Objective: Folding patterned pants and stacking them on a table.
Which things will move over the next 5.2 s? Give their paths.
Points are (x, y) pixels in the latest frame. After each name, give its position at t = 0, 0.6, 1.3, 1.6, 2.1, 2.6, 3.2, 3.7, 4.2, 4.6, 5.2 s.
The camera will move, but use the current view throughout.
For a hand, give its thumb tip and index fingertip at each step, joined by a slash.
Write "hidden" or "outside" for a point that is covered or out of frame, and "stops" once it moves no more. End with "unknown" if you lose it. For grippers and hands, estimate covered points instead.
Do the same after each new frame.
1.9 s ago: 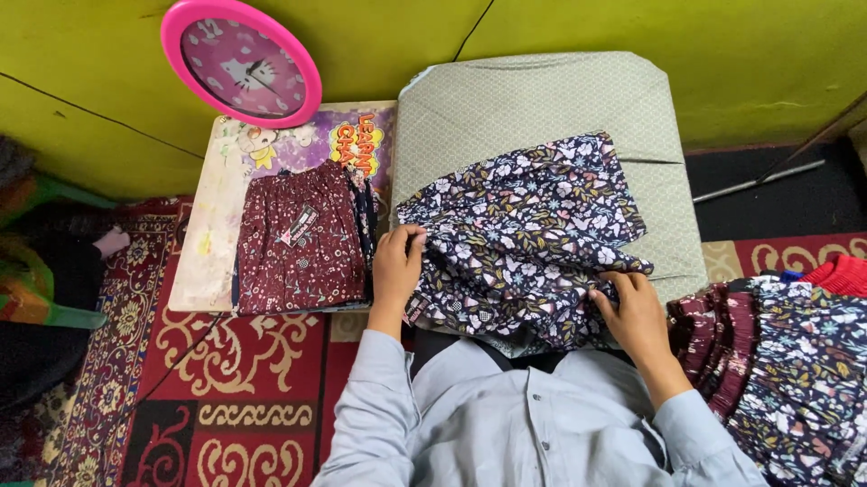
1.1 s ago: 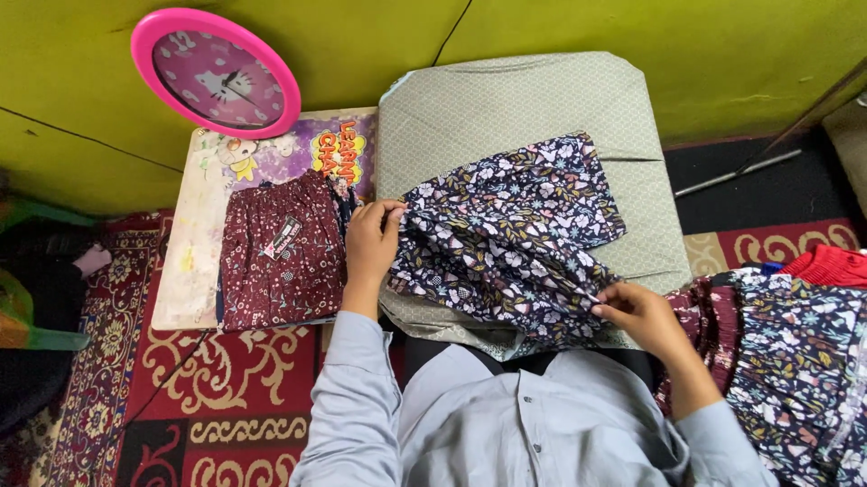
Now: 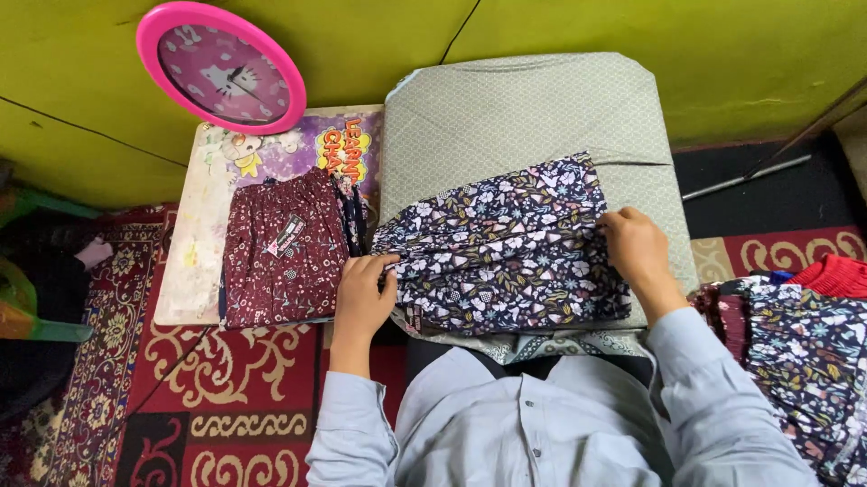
navy floral pants: (501, 253) (503, 253) (507, 258) (513, 273) (551, 240) (531, 188) (526, 254) stops
left hand: (392, 273)/(399, 260) (401, 290)/(402, 283) (410, 291)/(408, 290) (397, 262)/(396, 258) (427, 200)/(418, 191) (414, 245)/(418, 243) (433, 325)/(425, 313) (481, 278)/(452, 237) (479, 287)/(454, 239) (482, 284)/(457, 238) (473, 275)/(444, 233)
right hand: (603, 233)/(601, 225) (597, 225)/(590, 222) (600, 222)/(592, 222) (644, 234)/(636, 225) (711, 197)/(707, 185) (662, 220)/(655, 220) (643, 301)/(640, 284) (505, 290)/(522, 243) (467, 288)/(475, 236) (563, 234)/(587, 198) (618, 322)/(621, 315)

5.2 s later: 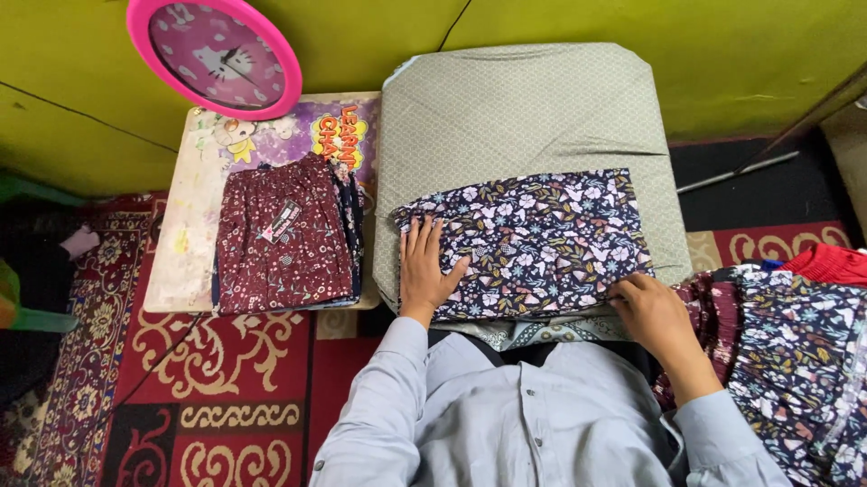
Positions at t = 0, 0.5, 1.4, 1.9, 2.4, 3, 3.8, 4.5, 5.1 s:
left hand: (470, 261)/(441, 220) (472, 262)/(444, 222) (461, 265)/(438, 231) (460, 267)/(438, 234) (460, 264)/(439, 230) (617, 238)/(605, 183) (488, 284)/(486, 250) (487, 286)/(484, 253) (442, 239)/(449, 214)
right hand: (613, 308)/(616, 301) (619, 299)/(620, 296) (553, 261)/(578, 223) (528, 237)/(544, 193) (540, 286)/(567, 242) (639, 257)/(586, 238) (504, 307)/(510, 255) (548, 234)/(573, 196) (606, 196)/(573, 165)

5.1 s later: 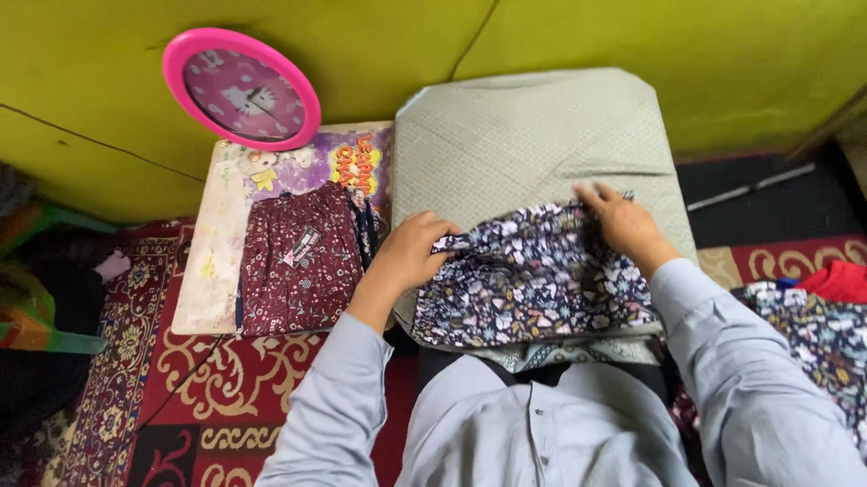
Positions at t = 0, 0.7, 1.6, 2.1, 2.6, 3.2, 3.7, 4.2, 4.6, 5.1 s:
left hand: (449, 259)/(455, 235) (439, 329)/(446, 302) (487, 306)/(466, 263) (489, 308)/(470, 267) (489, 326)/(478, 322) (482, 284)/(457, 243) (509, 347)/(500, 321) (507, 341)/(500, 331) (503, 350)/(505, 347) (490, 298)/(490, 282)
right hand: (611, 219)/(578, 189) (664, 302)/(653, 300) (567, 270)/(597, 238) (569, 251)/(587, 216) (604, 318)/(600, 306) (603, 252)/(616, 226) (606, 223)/(610, 216) (617, 207)/(624, 205) (621, 328)/(627, 309) (617, 320)/(618, 305)

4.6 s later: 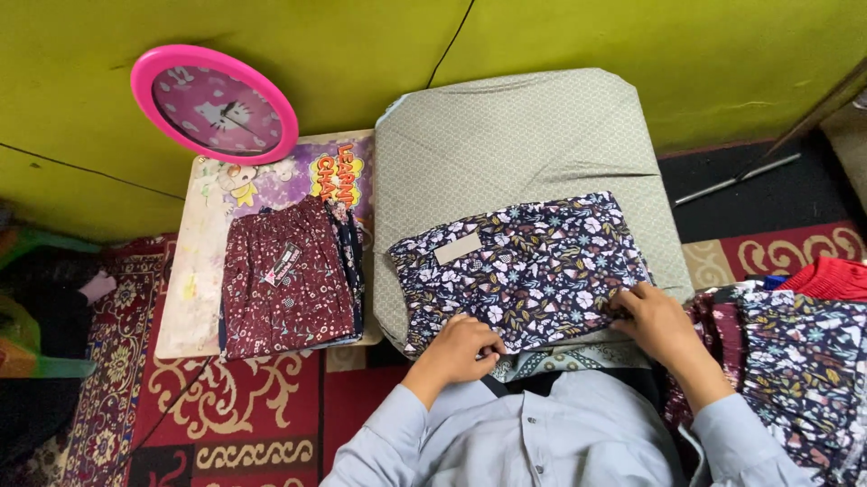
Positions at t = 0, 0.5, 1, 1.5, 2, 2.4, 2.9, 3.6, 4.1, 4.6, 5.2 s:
navy floral pants: (522, 275) (529, 278) (524, 281) (522, 279) (519, 278) (523, 281) (526, 281) (530, 282) (525, 280) (532, 282) (522, 180)
left hand: (496, 359)/(497, 356) (478, 310)/(478, 293) (474, 316)/(448, 273) (435, 272)/(402, 245) (469, 309)/(444, 269) (475, 310)/(449, 269) (456, 300)/(441, 260) (498, 281)/(480, 236) (485, 320)/(470, 279) (436, 269)/(430, 236) (372, 229)/(399, 212)
right hand: (614, 327)/(620, 308) (611, 318)/(610, 303) (640, 288)/(635, 279) (494, 299)/(510, 254) (532, 272)/(561, 233) (556, 231)/(581, 197) (568, 293)/(577, 259) (738, 279)/(704, 246) (539, 290)/(555, 256) (604, 211)/(593, 201) (684, 168)/(686, 159)

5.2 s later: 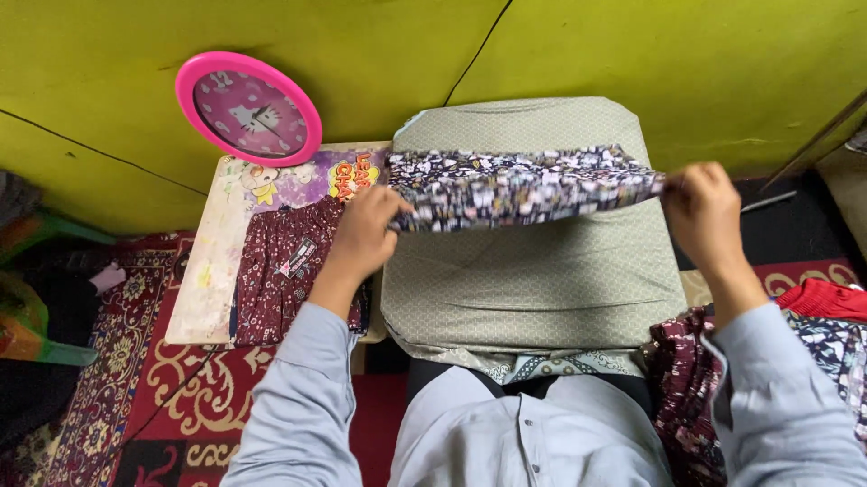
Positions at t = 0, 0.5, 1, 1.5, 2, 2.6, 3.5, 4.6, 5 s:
navy floral pants: (522, 189) (520, 285) (519, 289) (522, 287) (517, 289) (506, 285) (514, 290) (511, 291) (520, 289)
left hand: (381, 225)/(407, 210) (432, 311)/(433, 298) (474, 308)/(458, 271) (475, 310)/(460, 269) (471, 308)/(455, 268) (425, 286)/(407, 257) (457, 298)/(437, 264) (445, 296)/(431, 263) (434, 288)/(417, 265)
right hand: (670, 189)/(671, 181) (607, 306)/(609, 291) (526, 309)/(544, 266) (493, 273)/(513, 237) (551, 345)/(560, 285) (514, 271)/(515, 263) (488, 300)/(506, 257) (444, 364)/(445, 296) (459, 331)/(446, 314)

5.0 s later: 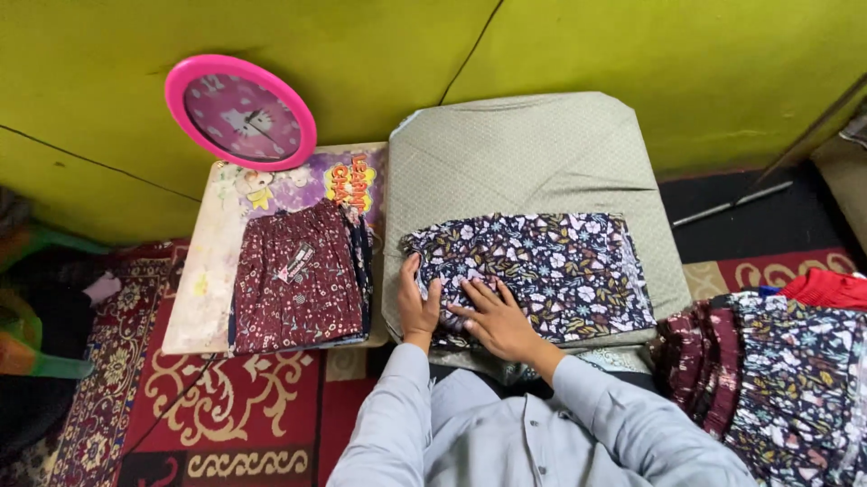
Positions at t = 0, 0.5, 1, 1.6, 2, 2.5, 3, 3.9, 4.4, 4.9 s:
navy floral pants: (526, 280) (522, 273) (522, 276) (522, 278) (519, 277) (516, 279) (514, 279) (520, 282) (509, 284) (472, 286)
left hand: (438, 282)/(420, 259) (475, 296)/(444, 252) (482, 303)/(450, 254) (480, 306)/(449, 257) (480, 300)/(451, 254) (447, 286)/(420, 248) (474, 300)/(439, 250) (479, 307)/(451, 258) (474, 303)/(448, 260) (472, 299)/(447, 259)
right hand: (466, 325)/(451, 308) (704, 288)/(695, 256) (508, 294)/(528, 251) (505, 249)/(529, 210) (550, 325)/(569, 265) (609, 299)/(595, 293) (490, 301)/(499, 258) (493, 270)/(514, 233) (586, 297)/(593, 274) (515, 261)/(515, 238)

